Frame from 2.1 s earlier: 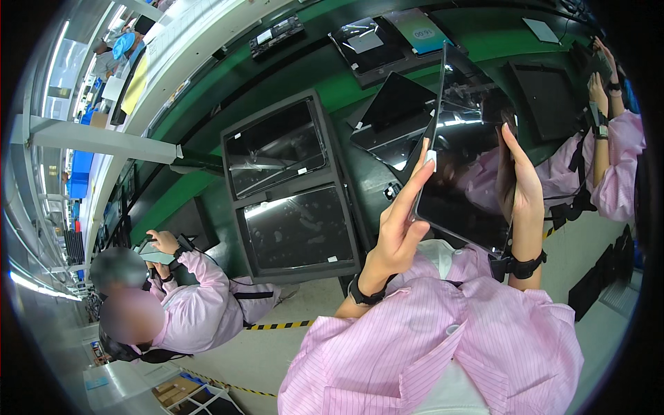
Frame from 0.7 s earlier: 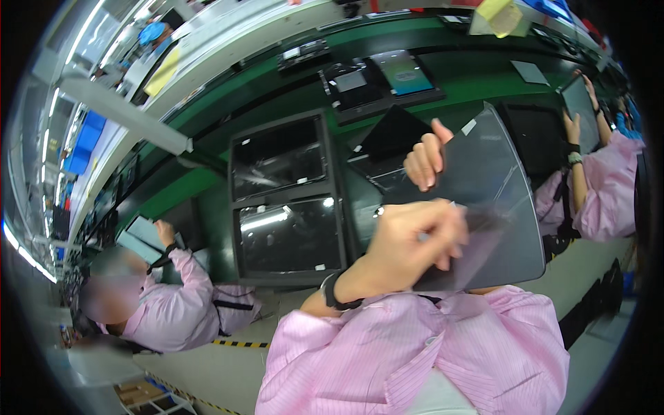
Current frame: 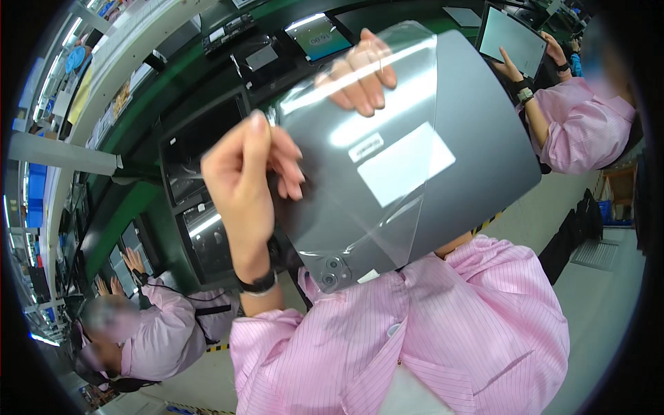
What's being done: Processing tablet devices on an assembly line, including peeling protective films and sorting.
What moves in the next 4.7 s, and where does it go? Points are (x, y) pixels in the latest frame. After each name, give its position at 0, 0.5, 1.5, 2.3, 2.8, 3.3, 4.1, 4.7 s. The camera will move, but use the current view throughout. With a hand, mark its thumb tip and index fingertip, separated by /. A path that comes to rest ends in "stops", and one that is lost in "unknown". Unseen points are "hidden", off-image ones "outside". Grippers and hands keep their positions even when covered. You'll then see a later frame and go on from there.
gray tablet with protective film: (405, 161) (419, 152) (228, 147) (272, 177) (319, 171) (255, 205) (218, 194) (266, 142)
left hand: (256, 114)/(295, 151) (420, 300)/(401, 281) (131, 188)/(197, 151) (134, 145)/(179, 146) (158, 103)/(215, 125) (114, 133)/(147, 140) (104, 178)/(125, 172) (182, 173)/(194, 164)
right hand: (374, 31)/(399, 88) (416, 30)/(411, 72) (291, 160)/(286, 122) (384, 112)/(372, 120) (335, 86)/(332, 97) (279, 19)/(284, 33) (346, 196)/(342, 160) (392, 112)/(371, 107)

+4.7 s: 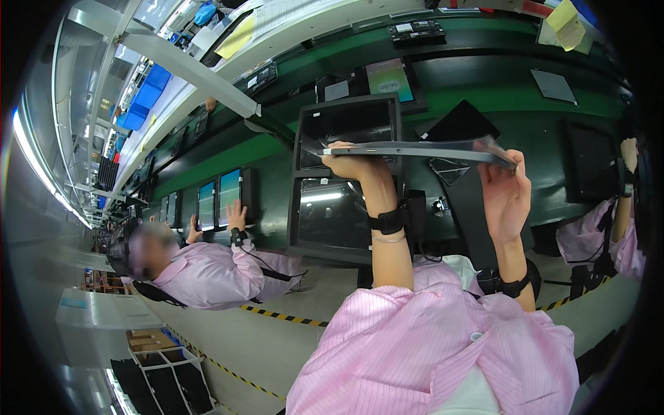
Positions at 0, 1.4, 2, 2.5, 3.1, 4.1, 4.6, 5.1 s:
gray tablet with protective film: (420, 153) (487, 183) (489, 193) (508, 207) (495, 196) (517, 179) (526, 172) (542, 139)
black-screen tablet with protective film: (459, 130) (459, 130) (459, 130) (459, 130) (459, 130) (459, 130) (485, 104) (485, 81)
dark foam sheet: (467, 207) (467, 207) (467, 207) (467, 207) (467, 207) (467, 207) (552, 169) (571, 140)
dark foam sheet: hidden hidden hidden (430, 126) (430, 126) (430, 126) (502, 146) (510, 123)
left hand: (328, 147)/(344, 144) (405, 144)/(412, 135) (403, 163)/(404, 145) (452, 225)/(444, 212) (433, 207)/(438, 203) (419, 203)/(422, 199) (447, 140)/(426, 136) (460, 100)/(425, 101)
right hand: (522, 167)/(508, 157) (550, 128)/(536, 124) (558, 149)/(542, 146) (535, 177)/(529, 183) (532, 200)/(533, 198) (543, 189)/(552, 198) (555, 202)/(561, 218) (565, 179)/(564, 187)

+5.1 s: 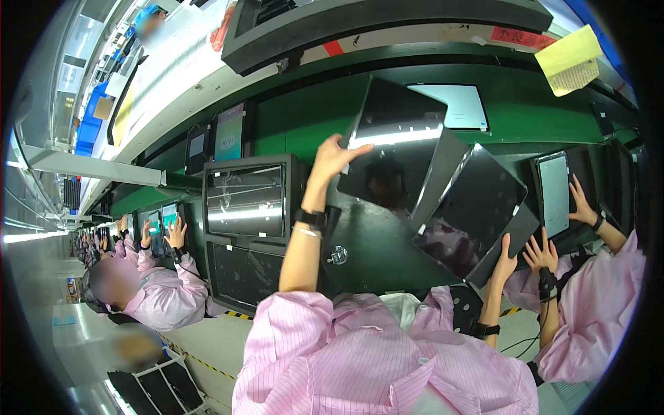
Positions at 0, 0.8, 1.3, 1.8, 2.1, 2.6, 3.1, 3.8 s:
gray tablet with protective film: (472, 211) hidden hidden (245, 163) stops
black-screen tablet with protective film: (392, 145) hidden hidden (206, 181) stops
gray Acer tablet with protective film: (459, 107) (428, 124) (411, 133) (419, 108) (435, 122) (476, 247) (492, 266) (489, 259)
dark foam sheet: (503, 244) hidden hidden (346, 126) (346, 126) hidden hidden hidden
dark foam sheet: (441, 171) hidden hidden (267, 135) (267, 135) hidden hidden hidden
left hand: (371, 148)/(335, 139) (262, 135)/(259, 129) (230, 166)/(228, 153) (262, 333)/(254, 320) (288, 343)/(285, 328) (325, 342)/(331, 343) (347, 306)/(343, 307) (317, 325)/(309, 323)
right hand: (507, 235)/(507, 237) (410, 92)/(428, 85) (397, 120)/(405, 98) (421, 102)/(418, 71) (449, 104)/(459, 92) (470, 235)/(465, 243) (486, 249)/(483, 259) (477, 257)/(472, 262)

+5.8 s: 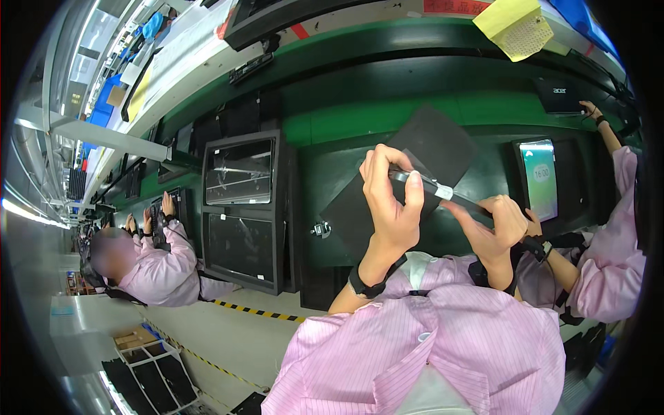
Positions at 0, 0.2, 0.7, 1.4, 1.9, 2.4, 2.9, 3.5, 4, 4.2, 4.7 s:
gray Acer tablet with protective film: (441, 191) (436, 194) (437, 172) (458, 188) (466, 205) (469, 216) (455, 209) (444, 208) (474, 228) (473, 220) (521, 230)
left hand: (412, 174)/(408, 167) (403, 174)/(398, 169) (411, 182)/(400, 158) (401, 268)/(397, 207) (419, 327)/(389, 250) (420, 259)/(411, 222) (410, 241)/(408, 218) (444, 186)/(435, 193) (424, 206)/(432, 219) (371, 208)/(384, 222) (424, 164)/(431, 200)
right hand: (452, 204)/(483, 211) (446, 205)/(478, 210) (498, 125)/(521, 106) (502, 148)/(497, 144) (519, 158)/(516, 147) (526, 185)/(521, 168) (500, 193)/(499, 168) (488, 162)/(479, 154) (452, 122)/(464, 174) (471, 97)/(482, 150) (525, 110)/(533, 155)

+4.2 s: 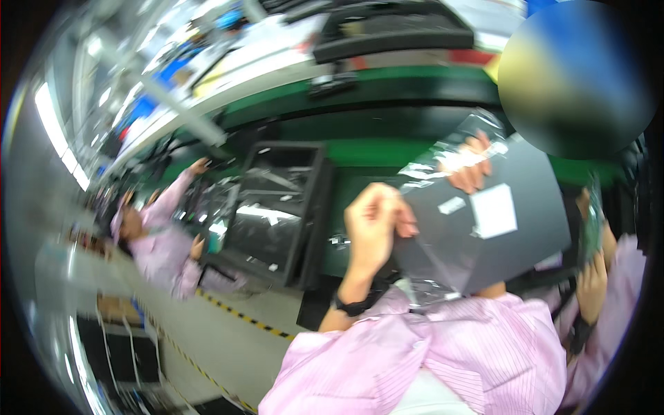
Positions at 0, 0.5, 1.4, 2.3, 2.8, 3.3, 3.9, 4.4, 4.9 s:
gray Acer tablet with protective film: (479, 218) (525, 225) (547, 213) (418, 143) (393, 201) (374, 227) (304, 228) (341, 203) (354, 214)
left hand: (404, 187)/(411, 204) (443, 141)/(446, 172) (524, 214)/(510, 219) (290, 101)/(341, 117) (306, 81)/(347, 121) (291, 93)/(318, 120) (253, 117)/(299, 140) (242, 131)/(274, 131) (271, 158)/(293, 150)
right hand: (488, 129)/(493, 170) (529, 143)/(531, 175) (548, 171)/(521, 189) (501, 208)/(508, 193) (499, 171)/(489, 174) (501, 108)/(491, 97) (430, 303)/(428, 260) (480, 212)/(469, 205) (489, 221)/(470, 210)

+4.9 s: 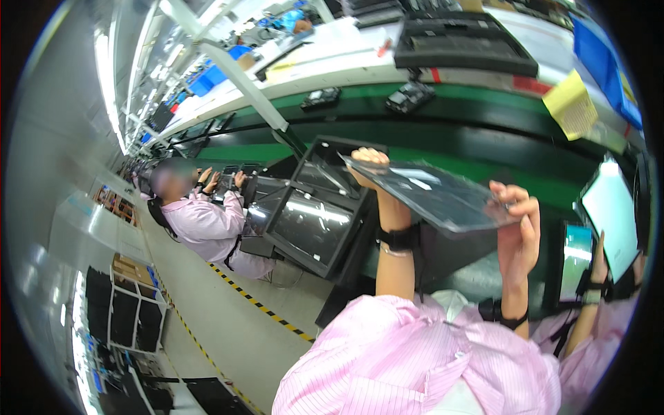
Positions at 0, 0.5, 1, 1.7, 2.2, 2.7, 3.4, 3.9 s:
gray Acer tablet with protective film: (436, 194) (506, 163) (511, 204) (483, 192) (466, 171) stops
film-wrapped tablet with white tabs: (332, 171) (332, 171) (332, 171) (332, 171) (335, 174) (338, 154) (485, 177) (483, 183)
left hand: (331, 152)/(354, 146) (384, 166)/(398, 155) (408, 232)/(420, 214) (326, 190)/(326, 194) (339, 181)/(326, 194) (325, 151)/(317, 156) (469, 228)/(471, 191) (466, 271)/(464, 207)
right hand: (529, 220)/(514, 210) (529, 202)/(523, 196) (538, 188)/(525, 191) (505, 226)/(493, 225) (461, 228)/(451, 236) (465, 195)/(455, 197) (511, 173)/(504, 166) (515, 174)/(508, 168)

